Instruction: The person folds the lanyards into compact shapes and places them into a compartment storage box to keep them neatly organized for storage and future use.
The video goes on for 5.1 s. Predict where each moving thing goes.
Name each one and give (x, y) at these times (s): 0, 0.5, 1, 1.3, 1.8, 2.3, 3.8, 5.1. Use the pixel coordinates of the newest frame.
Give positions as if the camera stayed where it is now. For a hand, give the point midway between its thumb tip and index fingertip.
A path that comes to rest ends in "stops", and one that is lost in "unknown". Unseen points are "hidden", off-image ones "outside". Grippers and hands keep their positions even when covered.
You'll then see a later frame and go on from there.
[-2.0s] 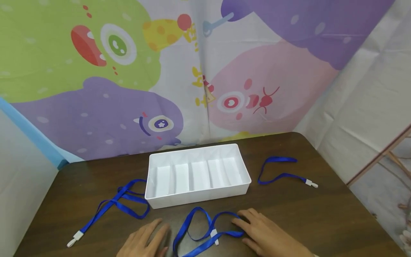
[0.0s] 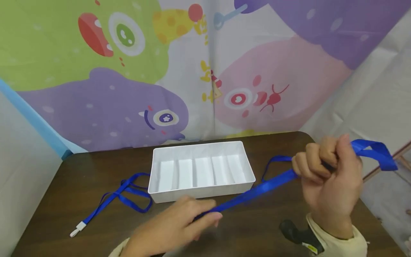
blue lanyard with white clip: (276, 183) (255, 162) (202, 209) (205, 207) (205, 198) (204, 195) (208, 186) (216, 189)
left hand: (216, 219) (169, 177) (190, 191) (188, 189) (183, 195) (179, 191) (166, 181) (145, 185)
right hand: (327, 152) (318, 119) (192, 186) (193, 194) (197, 200) (197, 198) (227, 192) (283, 189)

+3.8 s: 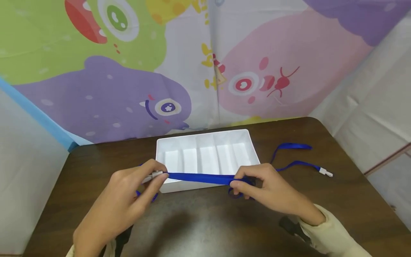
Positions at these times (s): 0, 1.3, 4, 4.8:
blue lanyard with white clip: (212, 179) (221, 182) (198, 210) (203, 203)
left hand: (167, 175) (147, 179) (94, 224) (112, 201)
right hand: (231, 186) (291, 181) (295, 188) (291, 185)

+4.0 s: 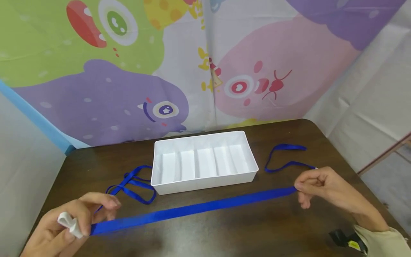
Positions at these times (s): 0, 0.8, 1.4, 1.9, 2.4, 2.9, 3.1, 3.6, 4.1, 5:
blue lanyard with white clip: (196, 208) (200, 202) (189, 200) (198, 213) (200, 218) (204, 224) (204, 224) (209, 216) (207, 211) (219, 191)
left hand: (93, 221) (111, 200) (85, 185) (136, 188) (167, 192) (197, 198) (205, 196) (214, 188) (217, 187) (190, 198)
right hand: (291, 186) (286, 184) (274, 192) (270, 193) (257, 195) (239, 195) (234, 194) (227, 186) (223, 189) (254, 180)

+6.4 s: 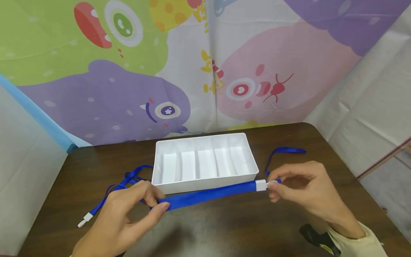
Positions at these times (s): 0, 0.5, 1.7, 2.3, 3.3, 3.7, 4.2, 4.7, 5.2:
blue lanyard with white clip: (213, 194) (212, 193) (210, 211) (209, 208) (206, 203) (212, 205) (207, 207) (203, 204) (207, 202)
left hand: (163, 203) (162, 197) (167, 222) (180, 204) (203, 210) (212, 199) (212, 197) (213, 200) (215, 194)
right hand: (266, 184) (265, 181) (253, 189) (243, 198) (224, 199) (216, 196) (213, 197) stops

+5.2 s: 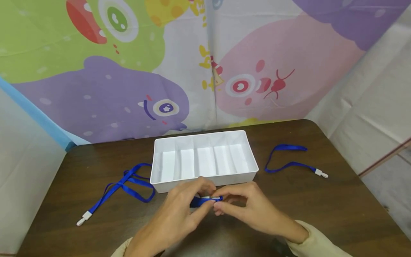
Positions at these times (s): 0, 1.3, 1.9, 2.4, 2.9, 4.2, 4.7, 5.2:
blue lanyard with white clip: (205, 201) (215, 188) (217, 197) (217, 200) (214, 210) (213, 207) (211, 205) (213, 202)
left hand: (214, 194) (197, 195) (195, 205) (200, 201) (198, 216) (211, 202) (209, 201) (209, 199)
right hand: (211, 198) (232, 179) (232, 188) (232, 190) unknown

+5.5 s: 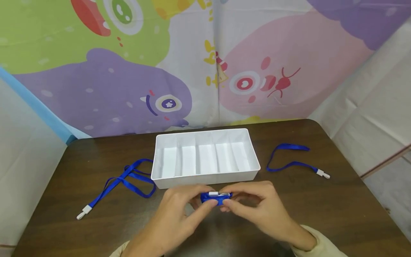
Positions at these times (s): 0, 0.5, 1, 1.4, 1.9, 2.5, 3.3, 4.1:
blue lanyard with white clip: (216, 198) (219, 209) (244, 166) (245, 153) (239, 151) (239, 160) (239, 155) (239, 155)
left hand: (215, 194) (214, 211) (185, 174) (182, 179) stops
right hand: (221, 196) (219, 209) (246, 167) (248, 153) (240, 151) (240, 161) (265, 148) (273, 172)

